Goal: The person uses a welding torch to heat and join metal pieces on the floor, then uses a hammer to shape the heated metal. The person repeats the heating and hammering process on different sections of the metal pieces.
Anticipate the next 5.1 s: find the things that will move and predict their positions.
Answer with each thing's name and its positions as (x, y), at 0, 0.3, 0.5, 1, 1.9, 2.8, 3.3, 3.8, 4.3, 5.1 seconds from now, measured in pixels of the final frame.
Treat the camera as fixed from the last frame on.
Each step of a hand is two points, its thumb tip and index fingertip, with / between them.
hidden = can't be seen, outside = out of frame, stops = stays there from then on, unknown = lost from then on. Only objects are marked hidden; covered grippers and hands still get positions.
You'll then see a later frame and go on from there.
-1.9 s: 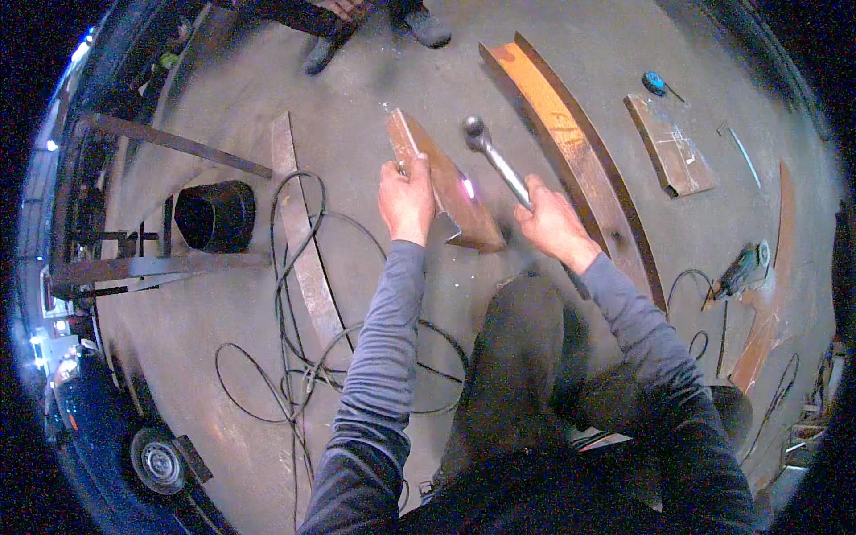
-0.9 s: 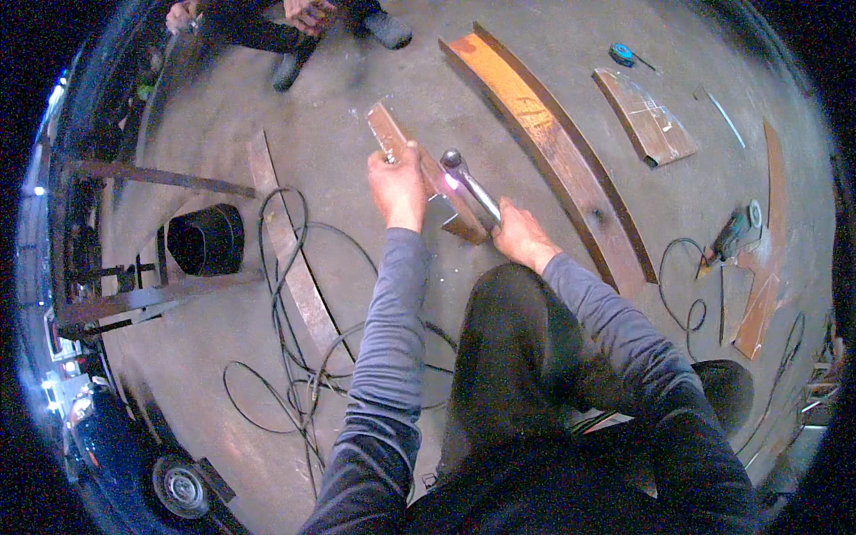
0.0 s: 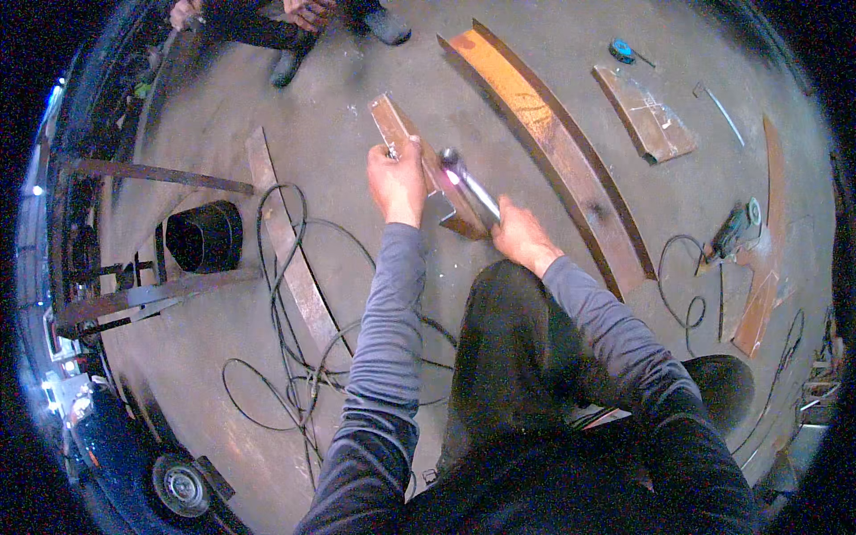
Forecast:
rusty steel plate with square hole: (432, 171) (424, 174) (427, 172) (434, 174) (401, 210) (433, 183) (438, 182) (454, 218) (475, 221) (475, 221)
ball-peen hammer with metal handle: (476, 191) (472, 161) (470, 185) (476, 175) (555, 205) (493, 182) (500, 195) (543, 187) (681, 207) (775, 342)
left hand: (414, 140)/(397, 152) (411, 152)/(394, 164) (420, 159)/(400, 166) (425, 155)/(404, 162) (341, 198)/(341, 208) (416, 159)/(400, 167) (421, 160)/(400, 170) (423, 202)/(415, 210) (421, 274)/(412, 266) (505, 287)/(492, 282)
right hand: (502, 227)/(506, 213) (490, 206)/(496, 186) (492, 220)/(498, 208) (495, 214)/(501, 199) (555, 234)/(557, 227) (511, 225)/(519, 209) (519, 225)/(523, 208) (558, 212)/(552, 199) (680, 245)/(681, 235) (761, 382)/(757, 365)

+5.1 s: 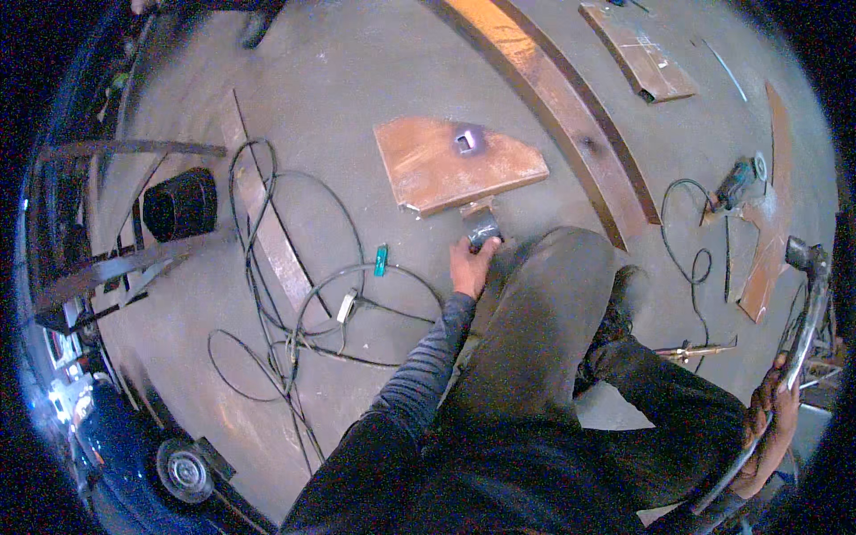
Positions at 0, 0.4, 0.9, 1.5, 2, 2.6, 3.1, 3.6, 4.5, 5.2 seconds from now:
ball-peen hammer with metal handle: (805, 334) (800, 352) hidden (728, 164) (561, 203) (512, 137) (540, 174) (535, 170) (526, 193) (533, 181)
steel block with ring handle: (481, 225) (468, 260) (454, 259) (444, 163) (423, 163) (435, 163) (435, 170) (438, 171) (445, 174) (445, 171)
left hand: (498, 245)/(484, 240) (477, 278)/(455, 273) (447, 271)/(432, 259) (417, 165)/(421, 164) (409, 163)/(398, 153) (422, 165)/(412, 156) (421, 168)/(411, 159) (427, 171)/(415, 161) (428, 174)/(418, 164) (431, 170)/(421, 158)
right hand: (788, 380)/(784, 358) (786, 385)/(781, 366) (822, 388)/(825, 336) (716, 207)/(702, 176) (552, 215)/(552, 203) (515, 155)/(518, 146) (536, 193)/(535, 182) (518, 189)/(524, 172) (509, 215)/(513, 209) (522, 196)/(523, 187)

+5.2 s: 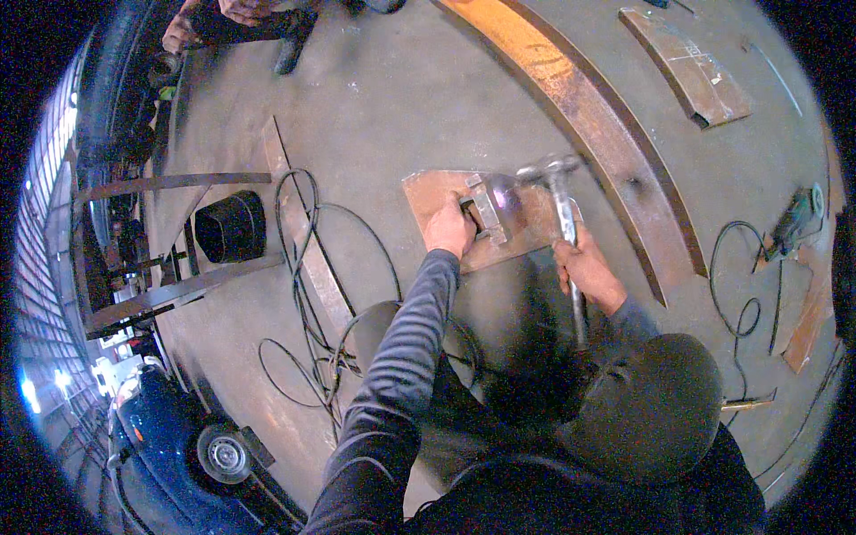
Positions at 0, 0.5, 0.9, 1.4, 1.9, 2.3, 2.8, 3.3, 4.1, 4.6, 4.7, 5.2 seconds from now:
ball-peen hammer with metal handle: (568, 227) (548, 234) (554, 236) (556, 238) (561, 195) (460, 187) (501, 193) (583, 231) (549, 233) (546, 233) (556, 234) (548, 237)
steel block with ring handle: (483, 211) (477, 214) (467, 216) (478, 212) (476, 212) (502, 198) (492, 205) (508, 194) (478, 215) (469, 218) stops
left hand: (467, 211)/(458, 197) (464, 217)/(454, 203) (462, 216)/(452, 198) (457, 225)/(445, 216) (444, 236)/(438, 234) (458, 230)/(454, 231) (455, 231)/(451, 234) (475, 208)/(466, 200) (464, 213)/(451, 204) (462, 216)/(449, 204) stops
right hand: (556, 245)/(559, 233) (540, 253)/(543, 240) (541, 259)/(545, 248) (553, 261)/(552, 248) (589, 222)/(581, 181) (501, 200)/(469, 170) (531, 195)/(502, 173) (576, 251)/(581, 249) (543, 249)/(544, 243) (542, 251)/(545, 244) (547, 252)/(549, 243) (547, 260)/(547, 245)

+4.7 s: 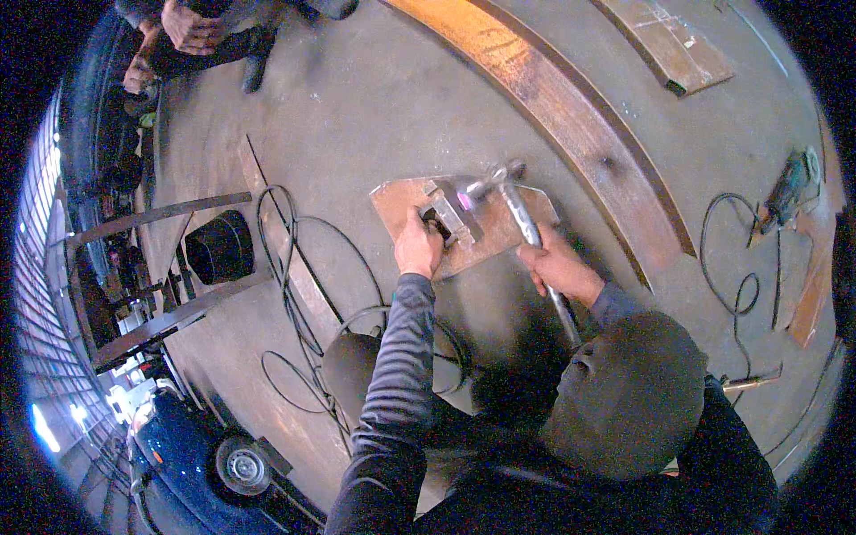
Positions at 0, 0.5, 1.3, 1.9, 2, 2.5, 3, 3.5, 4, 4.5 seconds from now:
rusty steel plate with square hole: (464, 225) (464, 225) (464, 225) (464, 225) (464, 225) (464, 225) (464, 225) (464, 225) (475, 205) (470, 203)
ball-peen hammer with metal handle: (528, 230) (520, 234) (526, 215) (516, 230) (531, 223) (529, 231) (688, 267) (695, 319) (682, 314) (683, 304)
steel block with ring handle: (448, 217) (444, 216) (447, 219) (447, 219) (448, 216) (453, 216) (508, 286) (532, 301) (522, 302) (522, 302)
left hand: (431, 221)/(417, 210) (430, 222)/(417, 211) (431, 228)/(418, 213) (434, 224)/(420, 216) (437, 223)/(422, 214) (441, 219)/(426, 211) (487, 283)/(482, 257) (509, 285)/(508, 276) (420, 219)/(415, 230) (432, 271)/(417, 260)
right hand: (519, 251)/(522, 240) (520, 259)/(520, 241) (514, 247)/(518, 236) (512, 253)/(515, 242) (523, 244)/(526, 235) (526, 260)/(529, 246) (666, 305)/(671, 292) (686, 320)/(685, 321) (663, 324)/(674, 320) (660, 312)/(673, 309)

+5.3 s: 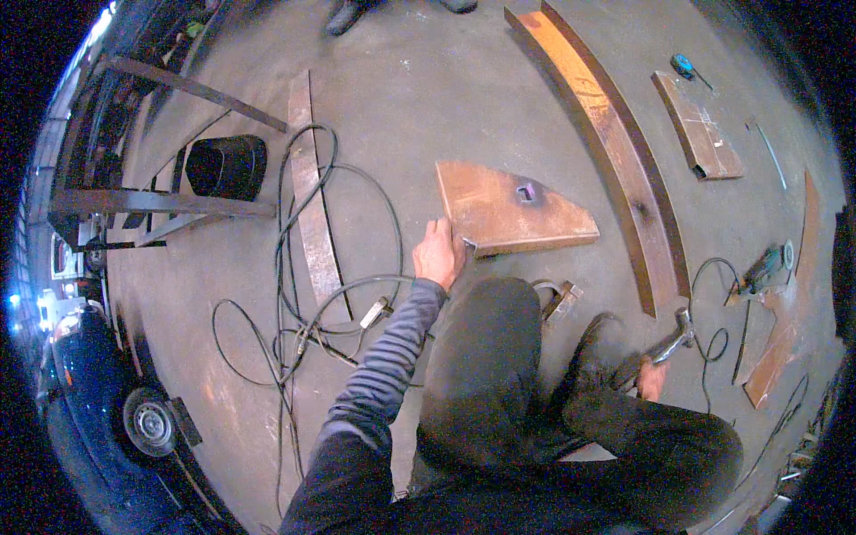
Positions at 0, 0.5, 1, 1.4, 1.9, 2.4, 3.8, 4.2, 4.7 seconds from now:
rusty steel plate with square hole: (508, 211) (522, 184) (512, 183) (524, 177) (585, 159) (580, 161) (559, 187) (577, 184) (595, 173)
ball-peen hammer with metal handle: (665, 353) (663, 355) (664, 352) (663, 353) (663, 352) (664, 352) (696, 336) stops
left hand: (458, 238)/(447, 227) (476, 160)/(464, 147) (474, 145)/(472, 154) (500, 152)/(496, 152) (595, 161)/(576, 131) (535, 139)/(543, 129) (529, 226)/(511, 194) (553, 228)/(532, 197) (554, 246)/(540, 219)
right hand: (646, 356)/(656, 358) (644, 353)/(656, 355) (643, 355)/(655, 353) (643, 359)/(654, 359) (640, 360)/(652, 358) (640, 357)/(652, 356) (646, 244)/(650, 234) (669, 230)/(674, 225) (655, 209)/(677, 182)

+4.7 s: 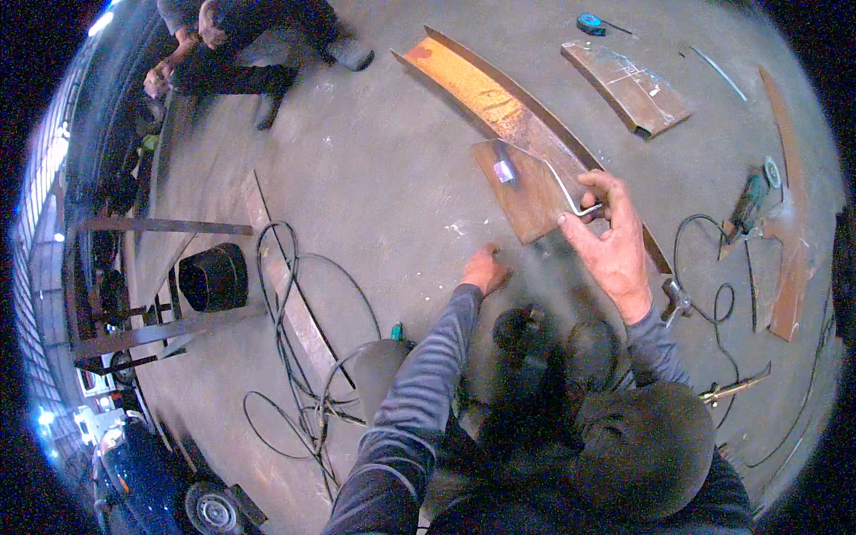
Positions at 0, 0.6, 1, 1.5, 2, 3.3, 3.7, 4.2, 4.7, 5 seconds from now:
rusty steel plate with square hole: (526, 187) (515, 196) (537, 189) (546, 167) (545, 175) (551, 184) stops
steel block with ring handle: (519, 329) (530, 325) (496, 276) (517, 186) (515, 190) (518, 200) stops
green lighter: (397, 330) (397, 330) (397, 330) (397, 330) (397, 330) hidden (405, 320) (413, 313) (421, 305) (396, 279)
left hand: (514, 269)/(496, 247) (514, 323)/(508, 315) (476, 274)/(468, 271) (510, 190)/(493, 196) (521, 214)/(492, 185) (408, 319)/(402, 306) (416, 327)/(407, 315) (414, 363)/(413, 354) (427, 312)/(425, 303) (405, 282)/(396, 264)
right hand: (567, 220)/(584, 181) (540, 231)/(555, 214) (578, 211)/(584, 199) (585, 191)/(595, 172) (569, 206)/(578, 161) (658, 433)/(658, 426) (694, 398)/(691, 396) (704, 378)/(701, 383) (758, 432)/(761, 419) (782, 433)/(816, 399)

